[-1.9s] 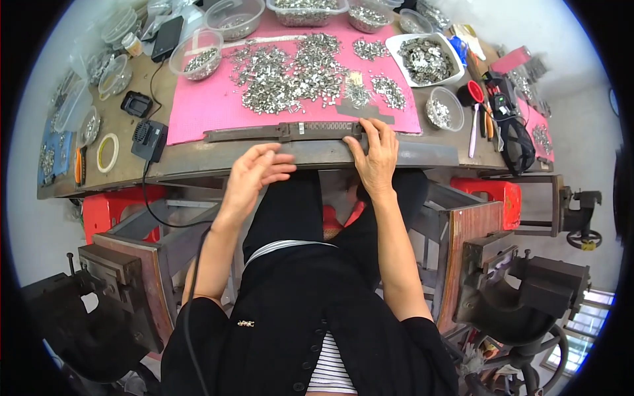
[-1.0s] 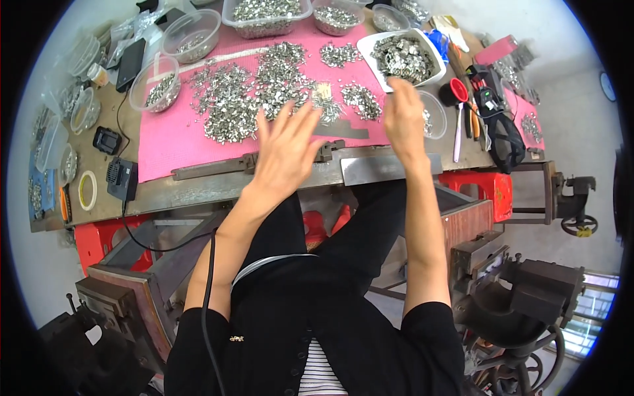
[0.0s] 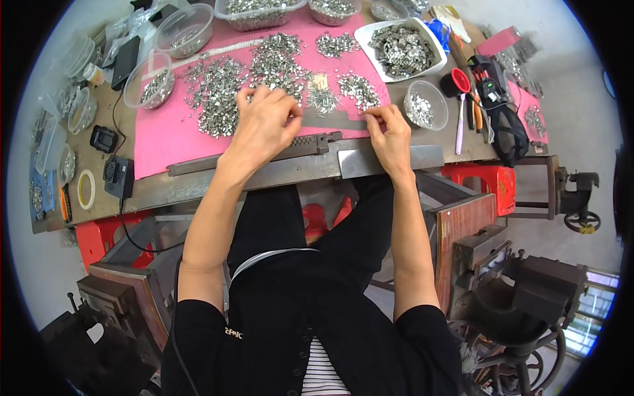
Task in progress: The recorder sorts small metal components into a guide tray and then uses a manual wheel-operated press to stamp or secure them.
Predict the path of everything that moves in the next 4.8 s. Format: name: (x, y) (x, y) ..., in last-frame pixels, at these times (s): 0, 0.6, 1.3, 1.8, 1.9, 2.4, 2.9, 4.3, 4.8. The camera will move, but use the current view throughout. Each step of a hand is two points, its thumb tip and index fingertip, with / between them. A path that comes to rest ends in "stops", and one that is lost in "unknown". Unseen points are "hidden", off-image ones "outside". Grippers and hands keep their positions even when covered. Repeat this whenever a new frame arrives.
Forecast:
left hand: (298, 117)/(297, 114) (297, 134)/(297, 129) (292, 137)/(299, 129) (311, 142)/(304, 125) (310, 142)/(304, 125) (244, 132)/(243, 126) (262, 129)/(256, 127) (267, 149)/(265, 146) (233, 142)/(236, 126)
right hand: (366, 117)/(368, 114) (363, 114)/(364, 111) (317, 142)/(316, 136) (374, 112)/(371, 107) (379, 109)/(376, 103) (369, 113)/(371, 111) (312, 141)/(314, 136) (422, 98)/(424, 95) (354, 121)/(356, 115)

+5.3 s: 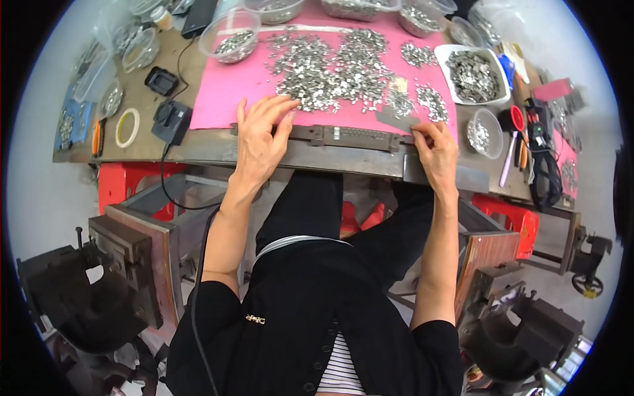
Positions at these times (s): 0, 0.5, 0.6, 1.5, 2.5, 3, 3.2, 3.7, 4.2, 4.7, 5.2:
left hand: (295, 117)/(296, 106) (304, 106)/(298, 101) (309, 104)/(303, 99) (320, 107)/(314, 100) (321, 106)/(321, 102) (322, 111)/(319, 108) (320, 110)/(316, 108) (319, 110)/(315, 107) (326, 115)/(324, 112) (342, 135)/(342, 127) (294, 110)/(295, 105)
right hand: (416, 132)/(417, 128) (396, 135)/(400, 132) (388, 137)/(392, 132) (338, 111)/(338, 104) (351, 108)/(348, 105) (354, 106)/(349, 102) (350, 105)/(347, 101) (356, 107)/(356, 104) (351, 107)/(352, 105) (360, 124)/(361, 119) (357, 135)/(356, 129)

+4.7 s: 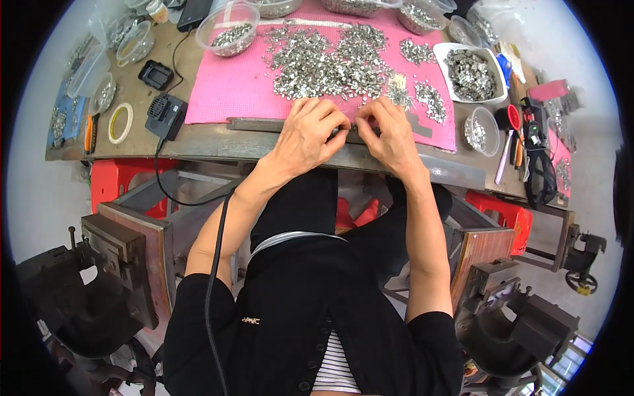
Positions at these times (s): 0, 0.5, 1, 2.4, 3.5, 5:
left hand: (342, 132)/(343, 124) (295, 105)/(295, 100) (303, 108)/(299, 104) (296, 107)/(296, 104) (282, 106)/(278, 103) (353, 132)/(356, 125)
right hand: (360, 121)/(362, 115) (357, 131)/(357, 126) (323, 99)/(323, 96) (332, 101)/(334, 100) (329, 104)/(328, 100) (369, 132)/(371, 127)

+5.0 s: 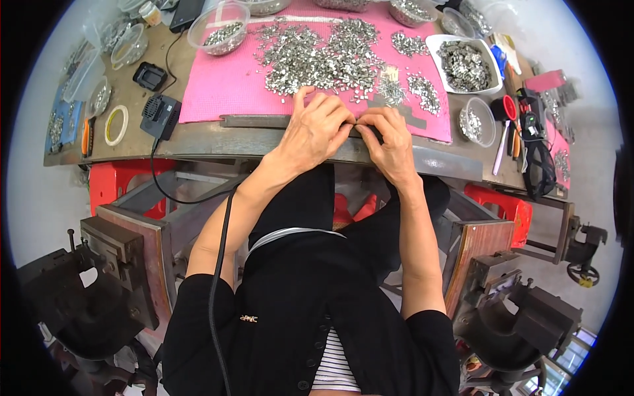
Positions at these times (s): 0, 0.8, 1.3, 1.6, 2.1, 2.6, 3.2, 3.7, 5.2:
left hand: (346, 126)/(348, 119) (280, 102)/(276, 98) (278, 103)/(276, 100) (276, 102)/(276, 98) (353, 127)/(352, 122) (350, 127)/(353, 121) (310, 139)/(300, 128) (312, 128)/(301, 116) (339, 91)/(339, 86)
right hand: (362, 126)/(364, 120) (381, 120)/(385, 116) (385, 118)/(388, 116) (386, 118)/(389, 117) (385, 120)/(389, 118) (384, 122)/(388, 120) (376, 146)/(389, 133) (377, 138)/(386, 119) (371, 105)/(373, 101)

